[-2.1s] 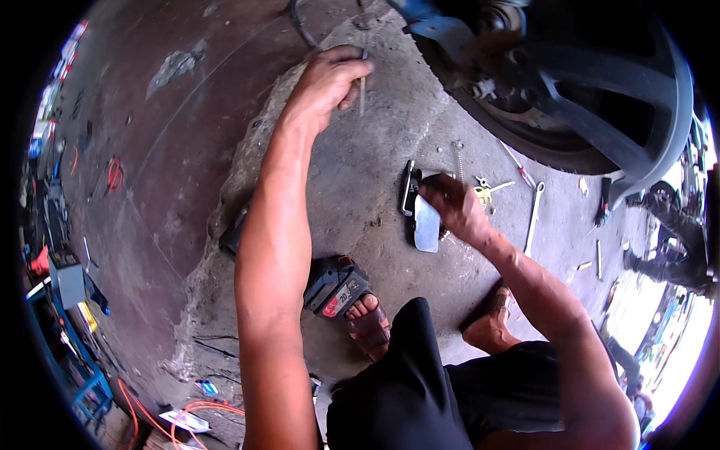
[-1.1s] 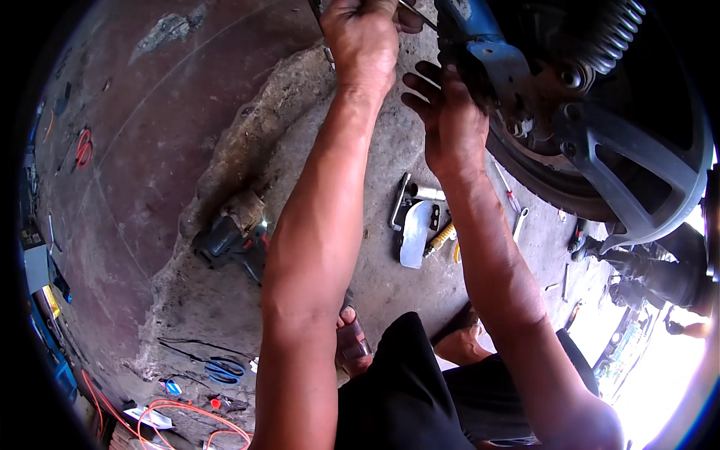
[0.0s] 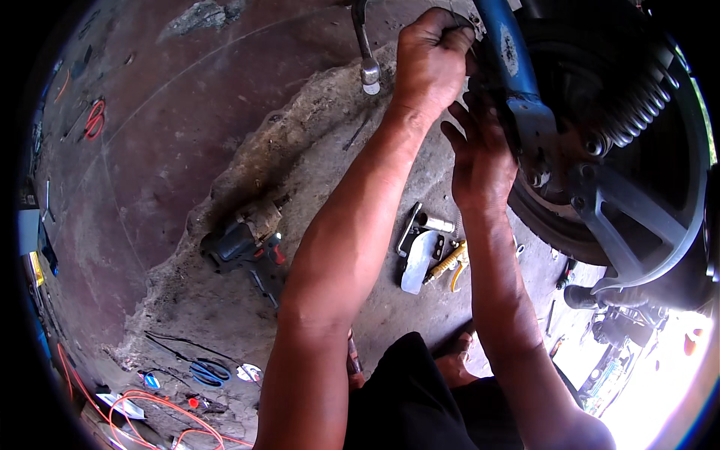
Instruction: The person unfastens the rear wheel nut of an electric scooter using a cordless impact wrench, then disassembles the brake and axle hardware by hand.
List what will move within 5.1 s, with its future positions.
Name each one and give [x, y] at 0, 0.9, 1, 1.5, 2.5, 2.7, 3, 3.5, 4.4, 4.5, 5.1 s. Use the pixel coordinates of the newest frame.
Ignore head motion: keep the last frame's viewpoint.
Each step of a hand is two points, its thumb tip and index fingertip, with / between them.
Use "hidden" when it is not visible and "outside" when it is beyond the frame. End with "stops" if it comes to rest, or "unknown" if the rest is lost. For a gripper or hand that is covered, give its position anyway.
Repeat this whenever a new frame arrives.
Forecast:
brake cable with threaded rod end: hidden hidden hidden hidden hidden hidden [479, 73] [477, 123] [491, 134] stops
left hand: [469, 30]/[473, 35] [472, 41]/[475, 41] [478, 56]/[482, 54] [470, 4]/[482, 15] [457, 3]/[453, 6] [466, 15]/[461, 13] [449, 26]/[446, 20] [489, 58]/[491, 55] [478, 37]/[488, 42] [477, 33]/[488, 39] [460, 4]/[474, 7]
right hand: [495, 112]/[483, 91] [496, 112]/[487, 94] [492, 109]/[484, 92] [495, 106]/[486, 93] [498, 108]/[485, 93] [496, 108]/[483, 92] [495, 107]/[486, 94] [477, 148]/[455, 145] [504, 166]/[484, 177] [505, 166]/[487, 180] [490, 175]/[486, 166]

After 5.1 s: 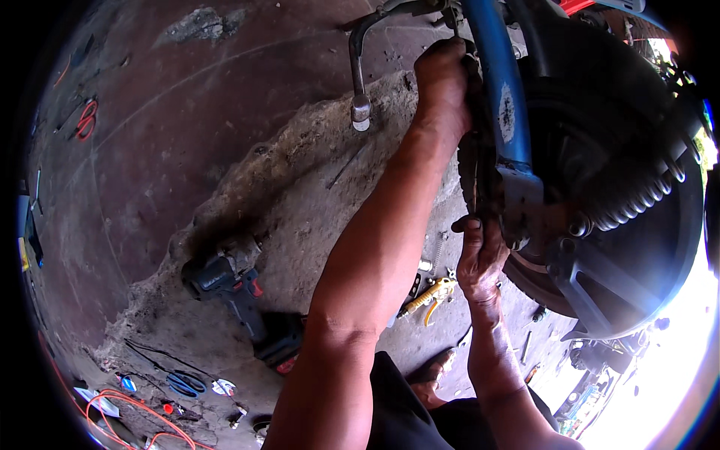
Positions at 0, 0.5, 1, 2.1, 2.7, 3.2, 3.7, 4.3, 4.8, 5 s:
brake cable with threaded rod end: [476, 189] [477, 191] [474, 196] [465, 187] [464, 186] [452, 188] [442, 201] [443, 187] [445, 186] [451, 189]
yellow air blow gun: [434, 295] [434, 295] [434, 295] [434, 295] [434, 295] [434, 295] [434, 295] [455, 308] [470, 322] [473, 334]
left hand: [462, 42]/[477, 46] [477, 45]/[490, 48] [470, 56]/[473, 58] [473, 178]/[474, 174] [470, 172]/[471, 178] [459, 169]/[460, 167] [454, 171]/[453, 176] [443, 156]/[442, 163] [441, 151]/[442, 158] [451, 154]/[451, 161]
right hand: [471, 223]/[468, 213] [482, 223]/[471, 221] [471, 226]/[467, 220] [475, 214]/[472, 205] [477, 195]/[472, 186] [459, 224]/[460, 209] [452, 273]/[452, 269] [430, 287]/[437, 281] [428, 279]/[437, 270] [423, 274]/[431, 267]

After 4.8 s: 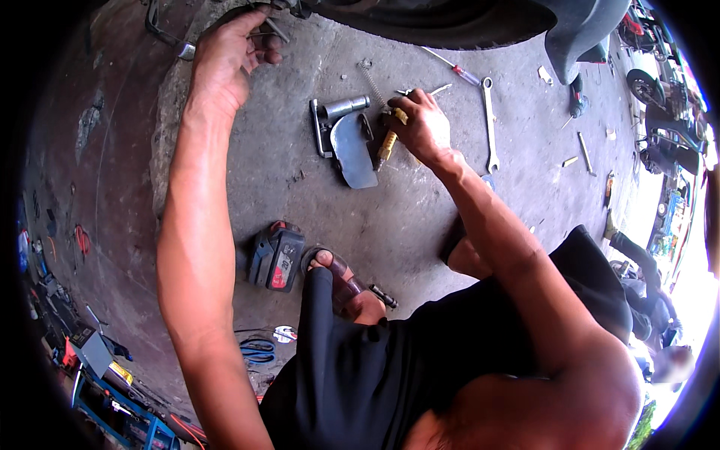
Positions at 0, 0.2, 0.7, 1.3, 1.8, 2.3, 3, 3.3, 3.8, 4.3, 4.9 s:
yellow air blow gun: [396, 125] [387, 136] [387, 136] [387, 136] [405, 123] [459, 108] [458, 129] stops
large chrome deep socket: [345, 107] [345, 107] [345, 107] [345, 107] [349, 105] [344, 114] [394, 210] stops
gray plastic guard plate: [353, 151] [353, 151] [353, 151] [353, 151] [353, 151] [353, 151] [358, 149] [407, 144] [451, 154] [452, 137] [452, 137]
small cylindrical brake pin: hidden hidden hidden hidden hidden hidden hidden [344, 176] [344, 176] [361, 168] [305, 34]
small brake adjuster nut: hidden hidden hidden hidden hidden hidden hidden [367, 158] [367, 158] [374, 158] [329, 36]
left hand: [253, 13]/[264, 14] [258, 7]/[270, 9] [262, 9]/[274, 12] [260, 53]/[260, 53] [333, 120]/[332, 101] [333, 127]/[321, 121] [373, 217]/[374, 200] [373, 214]/[377, 200] [376, 221]/[377, 198] [370, 178]/[357, 164] [306, 39]/[299, 34]
right hand: [391, 117]/[395, 103] [385, 116]/[389, 105] [391, 116]/[391, 106] [438, 95]/[426, 94] [409, 141]/[420, 144] [466, 123]/[470, 122] [360, 129]/[376, 128] [420, 115]/[418, 110] [454, 131]/[462, 135] [374, 158]/[382, 156] [331, 35]/[323, 44]

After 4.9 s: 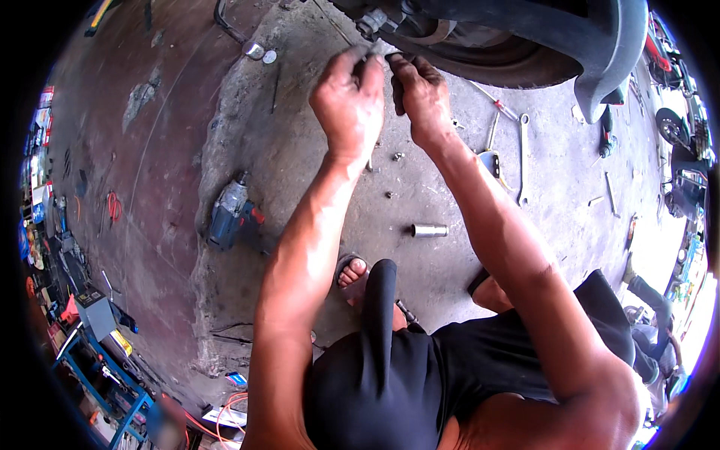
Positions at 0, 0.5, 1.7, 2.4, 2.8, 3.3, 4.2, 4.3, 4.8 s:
brake cable with threaded rod end: [340, 32] [340, 32] [340, 32] [340, 32] [340, 32] [340, 32] [340, 32] [340, 32] [351, 44]
small cylindrical brake pin: [372, 53] [364, 41] [363, 38] [358, 37] [363, 36] [363, 39] hidden hidden hidden
left hand: [376, 58]/[370, 52] [368, 43]/[364, 37] [369, 40]/[365, 36] [367, 39]/[363, 42] [373, 37]/[371, 42] [370, 38]/[363, 36] [334, 75]/[335, 81] [334, 53]/[335, 58] [345, 19]/[347, 20]
right hand: [397, 58]/[388, 64] [386, 37]/[377, 44] [384, 39]/[376, 42] [383, 42]/[375, 46] [387, 37]/[379, 40] [385, 38]/[380, 45] [421, 121]/[434, 118] [427, 120]/[436, 120] [420, 114]/[418, 125]

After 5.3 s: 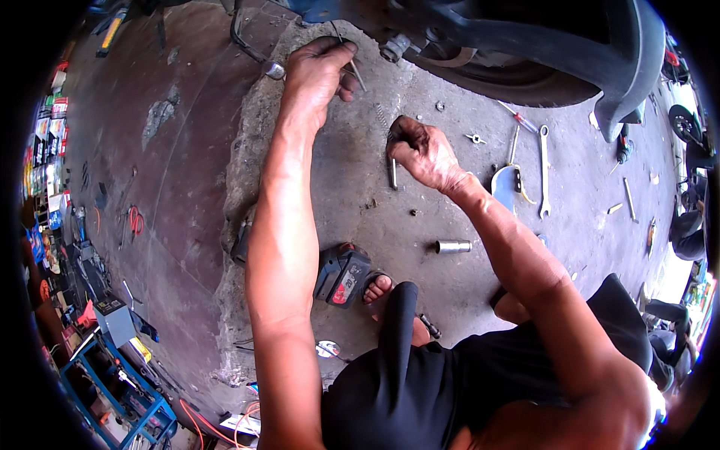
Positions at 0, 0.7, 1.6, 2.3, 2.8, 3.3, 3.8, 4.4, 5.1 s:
brake cable with threaded rod end: [358, 75] [362, 73] [362, 65] [370, 63] [356, 52] hidden hidden hidden hidden
long thin coil spring: [386, 121] [373, 88] [366, 63] [348, 32] [320, 39] hidden hidden hidden hidden
left hand: [354, 46]/[354, 50] [354, 44]/[357, 47] [358, 25]/[356, 30] [375, 47]/[375, 64] [333, 40]/[349, 44] [342, 37]/[362, 39] [354, 35]/[365, 42] [392, 52]/[326, 11] [394, 63]/[323, 26]
right hand: [397, 148]/[397, 144] [390, 106]/[391, 110] [386, 77]/[373, 94] [381, 74]/[379, 89] [375, 71]/[393, 72] [381, 70]/[391, 75] [379, 67]/[387, 68] [385, 68]/[389, 65] [405, 71]/[399, 71]

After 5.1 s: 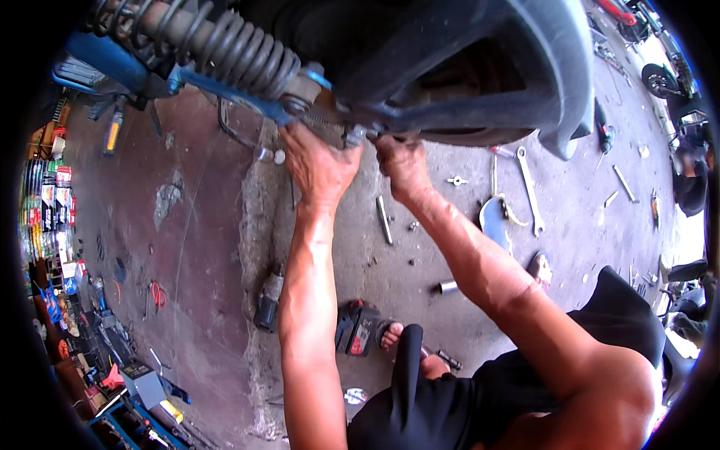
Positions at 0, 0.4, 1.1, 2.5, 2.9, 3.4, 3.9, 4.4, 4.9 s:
right hand: [377, 131]/[372, 131] [391, 134]/[384, 129] [393, 127]/[377, 125] [382, 126]/[374, 129] [381, 121]/[373, 143] [383, 127]/[371, 140] [389, 128]/[375, 137] [386, 129]/[375, 136] [384, 120]/[372, 132]

